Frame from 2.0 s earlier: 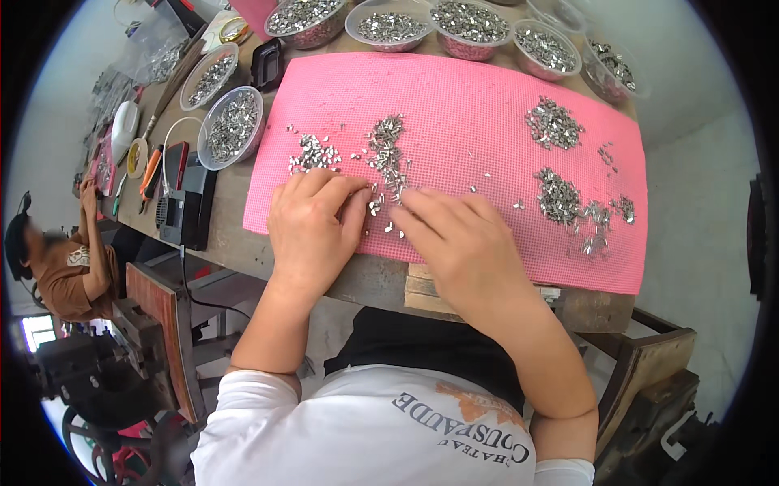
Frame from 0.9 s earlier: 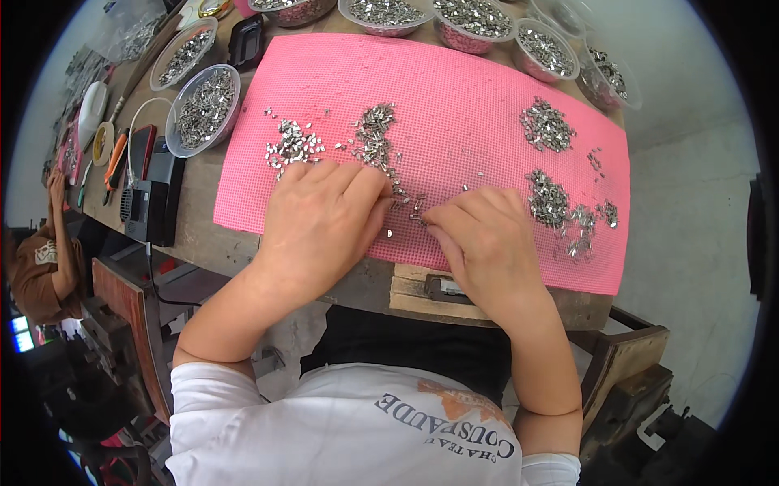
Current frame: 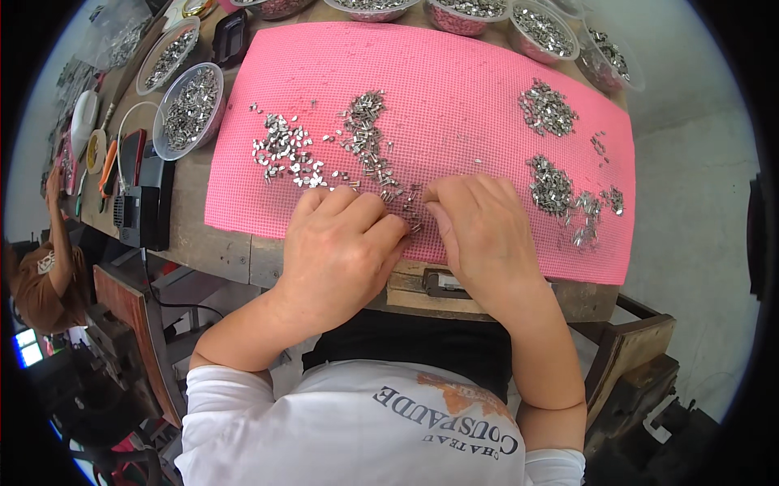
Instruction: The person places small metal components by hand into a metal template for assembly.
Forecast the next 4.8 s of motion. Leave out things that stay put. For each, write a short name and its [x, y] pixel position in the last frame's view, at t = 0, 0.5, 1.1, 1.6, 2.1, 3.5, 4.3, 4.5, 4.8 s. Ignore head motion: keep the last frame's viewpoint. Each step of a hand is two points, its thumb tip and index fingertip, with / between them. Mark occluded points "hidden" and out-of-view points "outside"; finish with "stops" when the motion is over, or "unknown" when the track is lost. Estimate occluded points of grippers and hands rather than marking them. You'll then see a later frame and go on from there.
left hand: [393, 243]/[395, 234] [387, 230]/[385, 224] [441, 283]/[450, 276] [451, 290]/[461, 285] [451, 297]/[463, 286] [445, 301]/[467, 277] [377, 202]/[386, 191] [379, 201]/[381, 190] [400, 225]/[389, 219]
right hand: [433, 213]/[433, 206] [423, 232]/[425, 226] [538, 275]/[545, 262] [486, 299]/[500, 291] [479, 300]/[491, 288] [487, 305]/[495, 287] [444, 211]/[427, 197] [432, 195]/[423, 186] [457, 200]/[456, 192]

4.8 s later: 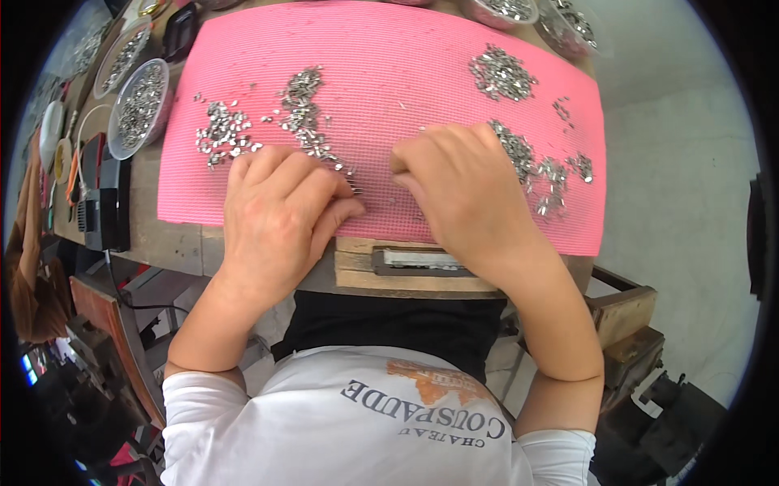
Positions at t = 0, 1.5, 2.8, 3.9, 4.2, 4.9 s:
left hand: [348, 203]/[335, 197] [424, 268]/[432, 260] [314, 180]/[312, 168] [341, 226]/[344, 218] [334, 224]/[341, 219] [429, 265]/[439, 256]
right hand: [406, 172]/[403, 163] [471, 286]/[475, 279] [435, 253]/[432, 238] [476, 266]/[483, 256] [468, 274]/[478, 265] [469, 278]/[474, 260]

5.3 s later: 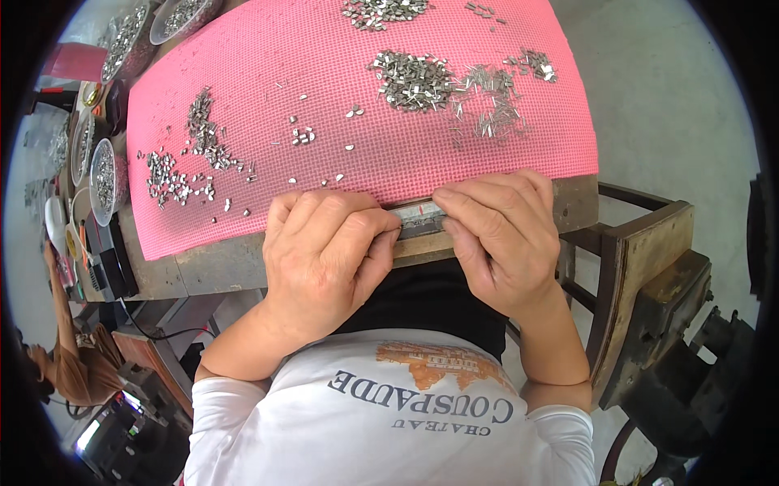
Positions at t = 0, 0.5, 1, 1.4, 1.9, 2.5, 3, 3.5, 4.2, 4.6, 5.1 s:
left hand: [382, 233]/[384, 224] [373, 233]/[379, 223] [229, 186]/[223, 157] [242, 186]/[247, 177] [259, 186]/[260, 180] [258, 188]/[258, 179] [280, 187]/[276, 181] [400, 233]/[401, 222] [396, 236]/[411, 226] [402, 231]/[411, 211] [386, 254]/[400, 216]

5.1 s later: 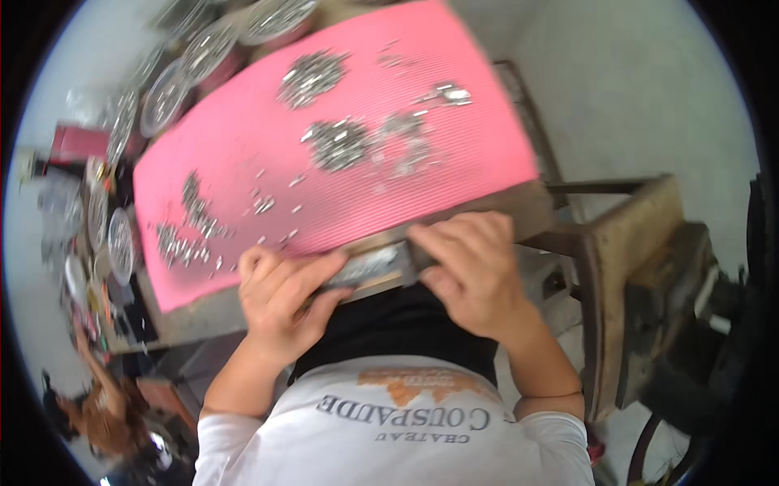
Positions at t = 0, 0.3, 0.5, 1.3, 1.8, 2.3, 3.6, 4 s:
hinged metal template: [369, 266] [459, 343] [517, 374] [643, 311] [658, 304] [661, 288] [675, 293] [674, 292]
left hand: [343, 290]/[339, 256] [432, 352]/[466, 345] [514, 376]/[550, 374] [607, 329]/[631, 311] [635, 300]/[653, 296] [643, 280]/[659, 271] [644, 300]/[667, 253] [644, 297]/[668, 255]
right hand: [419, 272]/[417, 231] [487, 353]/[453, 328] [518, 398]/[493, 348] [616, 333]/[604, 311] [639, 445]/[652, 448] unknown

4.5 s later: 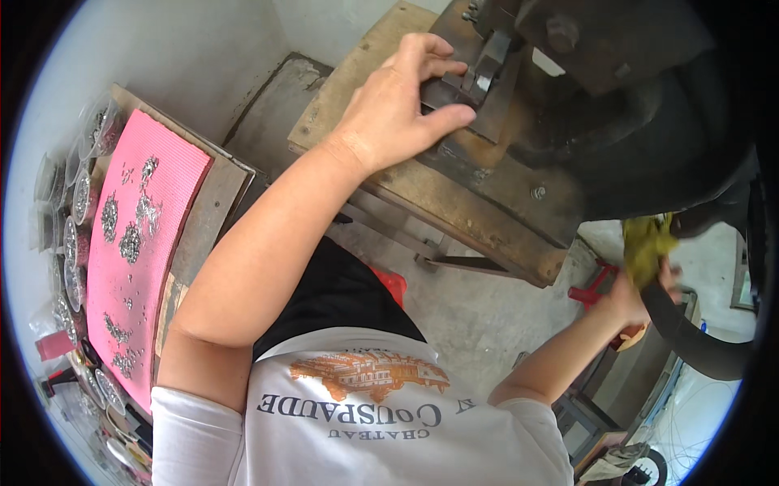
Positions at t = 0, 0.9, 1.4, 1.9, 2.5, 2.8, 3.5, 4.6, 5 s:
hinged metal template: [482, 68] [311, 188] [159, 297] [172, 285] [156, 301] [177, 297] [157, 289] stops
assembled metal link strip: hidden hidden hidden hidden [180, 281] [180, 281] [182, 269] [105, 201] hidden
left hand: [470, 119]/[438, 52] [294, 196]/[302, 142] [198, 310]/[151, 290] [193, 301]/[167, 275] [184, 378]/[155, 395] [187, 378]/[168, 382] [183, 306]/[143, 278] [182, 308]/[157, 287] [187, 308]/[165, 287]
right hand: [675, 289]/[672, 258] [354, 198]/[316, 180] [186, 301]/[174, 251] [195, 239]/[196, 239] [197, 231]/[213, 230] [195, 230]/[216, 228] [199, 268]/[176, 258] [111, 184]/[110, 177] [59, 131]/[67, 120]

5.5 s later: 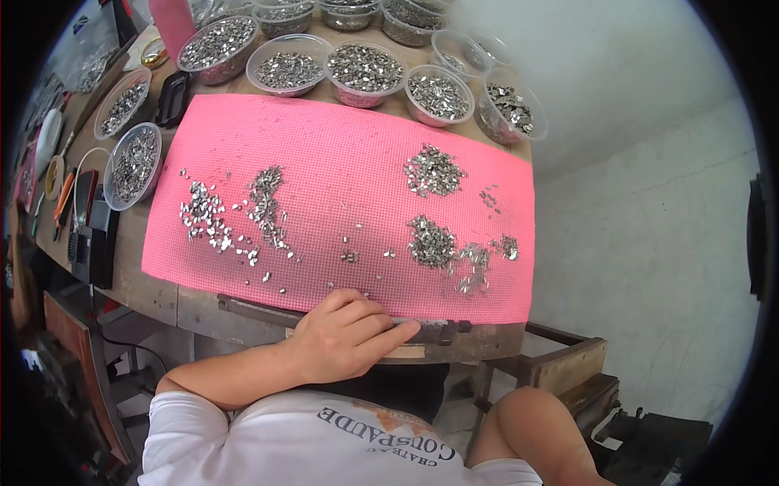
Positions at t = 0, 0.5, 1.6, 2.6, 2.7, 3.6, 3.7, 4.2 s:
left hand: [385, 338]/[414, 322] [395, 368]/[423, 352] [340, 221]/[357, 213] [345, 227]/[349, 221] [339, 227]/[345, 220] [404, 333]/[412, 325] [403, 333]/[415, 326] [413, 338]/[428, 326]

